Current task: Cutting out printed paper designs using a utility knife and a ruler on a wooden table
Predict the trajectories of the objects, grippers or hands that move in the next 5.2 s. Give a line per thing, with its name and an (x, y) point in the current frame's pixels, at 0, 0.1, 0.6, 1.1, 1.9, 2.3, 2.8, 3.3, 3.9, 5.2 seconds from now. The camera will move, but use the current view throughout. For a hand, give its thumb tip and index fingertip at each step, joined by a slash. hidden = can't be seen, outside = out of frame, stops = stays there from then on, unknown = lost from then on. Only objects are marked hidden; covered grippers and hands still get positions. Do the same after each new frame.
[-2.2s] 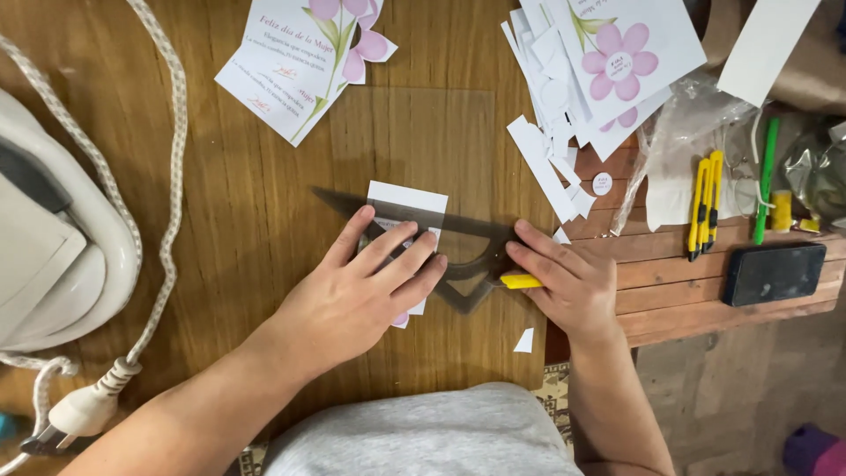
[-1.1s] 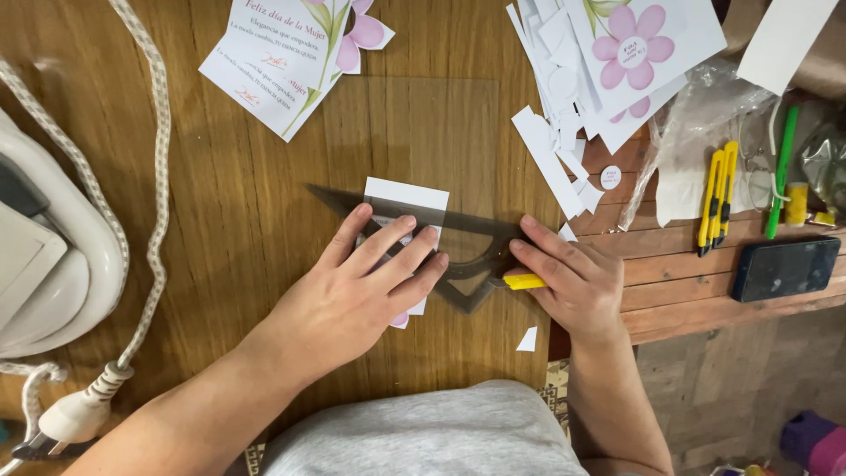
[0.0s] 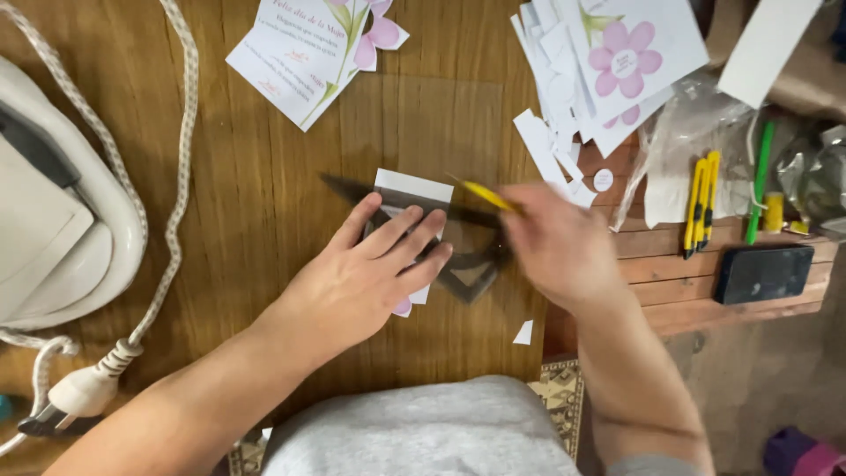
dark transparent set square ruler: (446, 234) (447, 235) (446, 236) (452, 239) (460, 224) (491, 201) (507, 214) (507, 214) (507, 214) (510, 208)
yellow utility knife: (488, 196) (430, 186) (426, 197) (469, 213) (513, 220) (546, 227) (493, 194) (650, 155) (738, 25) (507, 286)
card with cut-out flower and hole: (408, 242) (409, 244) (407, 243) (408, 252) (401, 252) (403, 236) (382, 239) outside outside (311, 14)
rectangular card with pink flower: (625, 42) (625, 42) (625, 42) (625, 42) (625, 42) (625, 42) (625, 42) (625, 42) (630, 34) (417, 201)
white paper strip: hidden hidden hidden (450, 196) (578, 174) stops
left hand: (411, 296)/(444, 246) (411, 299)/(445, 247) (409, 302)/(444, 248) (407, 301)/(445, 250) (418, 344)/(372, 262) (411, 287)/(415, 198) (384, 257)/(361, 190) (265, 52)/(229, 7) (337, 84)/outside (368, 226)/(365, 181)
right hand: (510, 212)/(504, 192) (464, 196)/(446, 187) (492, 209)/(436, 188) (481, 232)/(467, 180) (486, 290)/(526, 215) (513, 275)/(556, 245) (458, 254)/(487, 208) (618, 180)/(626, 171) (661, 59)/(743, 49) (499, 285)/(494, 255)

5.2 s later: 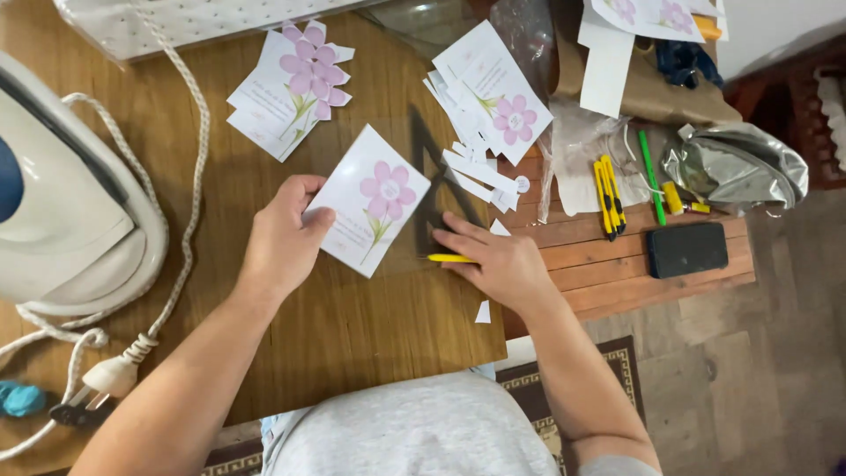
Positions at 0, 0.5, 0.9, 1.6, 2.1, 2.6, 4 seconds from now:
dark transparent set square ruler: (438, 196) (463, 180) (445, 164) stops
yellow utility knife: (449, 258) (485, 236) (421, 301) (383, 195) (367, 201) stops
rectangular card with pink flower: (369, 200) (360, 219) (355, 207) (336, 199) stops
clear glass cutting sheet: (385, 196) (385, 196) (369, 203) (352, 196) stops
left hand: (332, 216)/(328, 188) (314, 215)/(319, 185) (363, 249)/(352, 194) (361, 246)/(349, 180) (359, 241)/(343, 175) stops
right hand: (444, 259)/(434, 235) (470, 243)/(469, 218) (418, 298)/(411, 269) (405, 196)/(381, 187) (406, 195)/(371, 198) (415, 196)/(370, 198) (424, 199)/(372, 199)

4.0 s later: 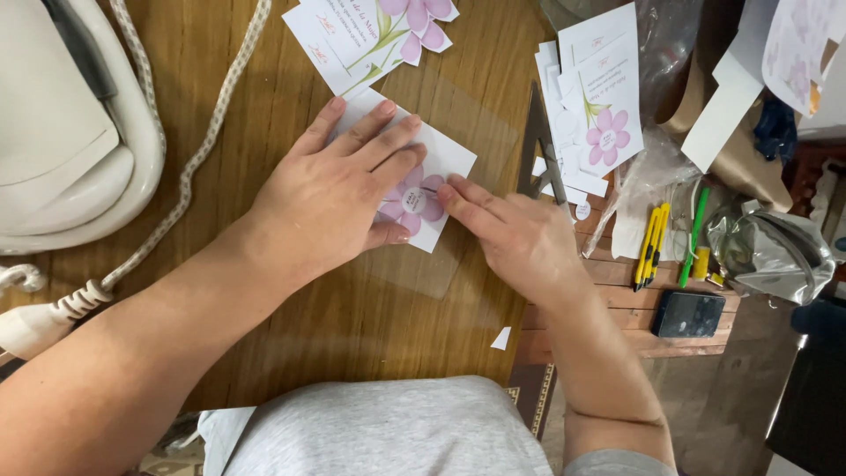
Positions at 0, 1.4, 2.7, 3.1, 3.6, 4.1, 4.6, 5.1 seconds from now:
yellow utility knife: (434, 192) (439, 198) (446, 197) (446, 198) (446, 201) (447, 200) (451, 202) (451, 208)
rectangular card with pink flower: (399, 172) (400, 171) (395, 175) (396, 175) (394, 178) (390, 187) (390, 196) (389, 202)
left hand: (402, 226)/(415, 153) (410, 228)/(417, 151) (425, 221)/(413, 151) (427, 220)/(413, 151) (430, 219)/(413, 152) (448, 217)/(402, 163) (444, 223)/(435, 162) (446, 223)/(430, 163)
right hand: (500, 207)/(442, 188) (483, 220)/(445, 198) (486, 221)/(454, 197) (486, 236)/(455, 202) (486, 246)/(454, 204) (488, 247)/(456, 202) (494, 244)/(459, 204) (489, 247)/(460, 209)

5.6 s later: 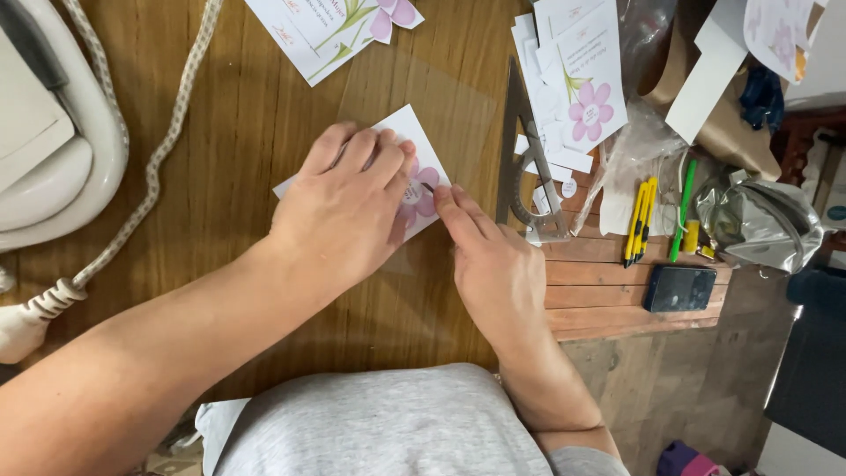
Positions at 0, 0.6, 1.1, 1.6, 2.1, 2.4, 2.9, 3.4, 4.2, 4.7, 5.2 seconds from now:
rectangular card with pink flower: (370, 193) (384, 207) (385, 207) (386, 209) (389, 212) (391, 219) (393, 227) (393, 226) (400, 231) stops
left hand: (411, 202)/(403, 145) (423, 221)/(414, 149) (424, 221)/(414, 149) (428, 202)/(412, 153) (434, 203)/(404, 166) (441, 220)/(403, 165) (388, 192)/(394, 170) (394, 187)/(408, 159) (395, 182)/(389, 200) (393, 216)/(411, 172) (416, 238)/(407, 171)

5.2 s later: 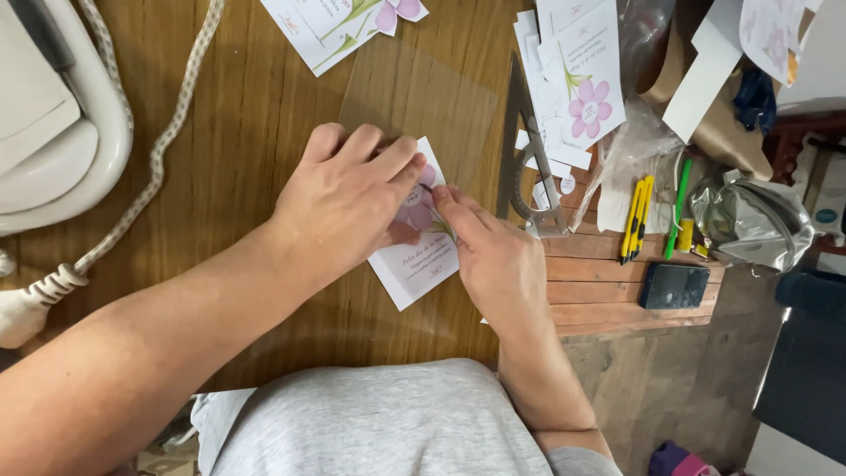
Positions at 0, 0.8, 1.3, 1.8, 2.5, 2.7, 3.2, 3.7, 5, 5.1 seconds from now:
rectangular card with pink flower: (408, 222) (408, 221) (417, 220) (421, 220) (433, 221) (428, 217) (425, 206) stops
left hand: (418, 229)/(410, 161) (416, 231)/(410, 160) (433, 218)/(407, 168) (398, 184)/(405, 166) (435, 205)/(412, 164) (412, 223)/(420, 170) (392, 180)/(398, 155) (381, 173)/(389, 173) (411, 176)/(392, 180) (418, 169)/(398, 172)
right hand: (473, 233)/(438, 193) (469, 234)/(438, 196) (464, 236)/(441, 198) (472, 240)/(442, 200) (473, 245)/(447, 202) (467, 232)/(437, 201) (462, 227)/(428, 186) (458, 235)/(430, 189) (460, 244)/(433, 203) (459, 242)/(434, 202)

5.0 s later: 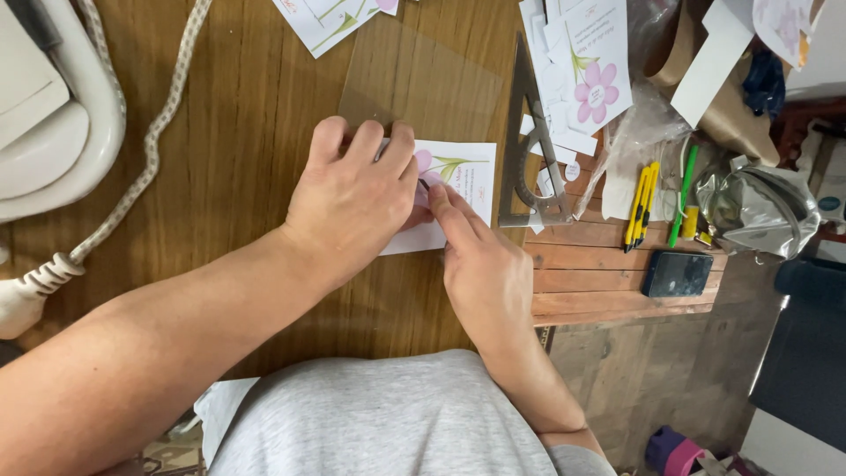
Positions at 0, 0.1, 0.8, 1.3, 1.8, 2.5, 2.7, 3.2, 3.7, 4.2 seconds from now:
rectangular card with pink flower: (427, 196) (426, 194) (422, 174) (425, 172) (427, 169) (426, 163) (423, 160) (422, 154) stops
left hand: (414, 162)/(394, 166) (420, 155)/(400, 158) (416, 191)/(382, 150) (415, 167)/(389, 144) (410, 171)/(387, 149) (416, 201)/(394, 157) (404, 202)/(399, 152) (407, 186)/(396, 142) (419, 200)/(398, 144) (422, 204)/(399, 145)
right hand: (463, 231)/(435, 190) (462, 230)/(437, 189) (462, 221)/(426, 170) (454, 226)/(428, 179) (456, 229)/(428, 182) (463, 234)/(431, 186) (459, 232)/(426, 183) (464, 233)/(430, 185) stops

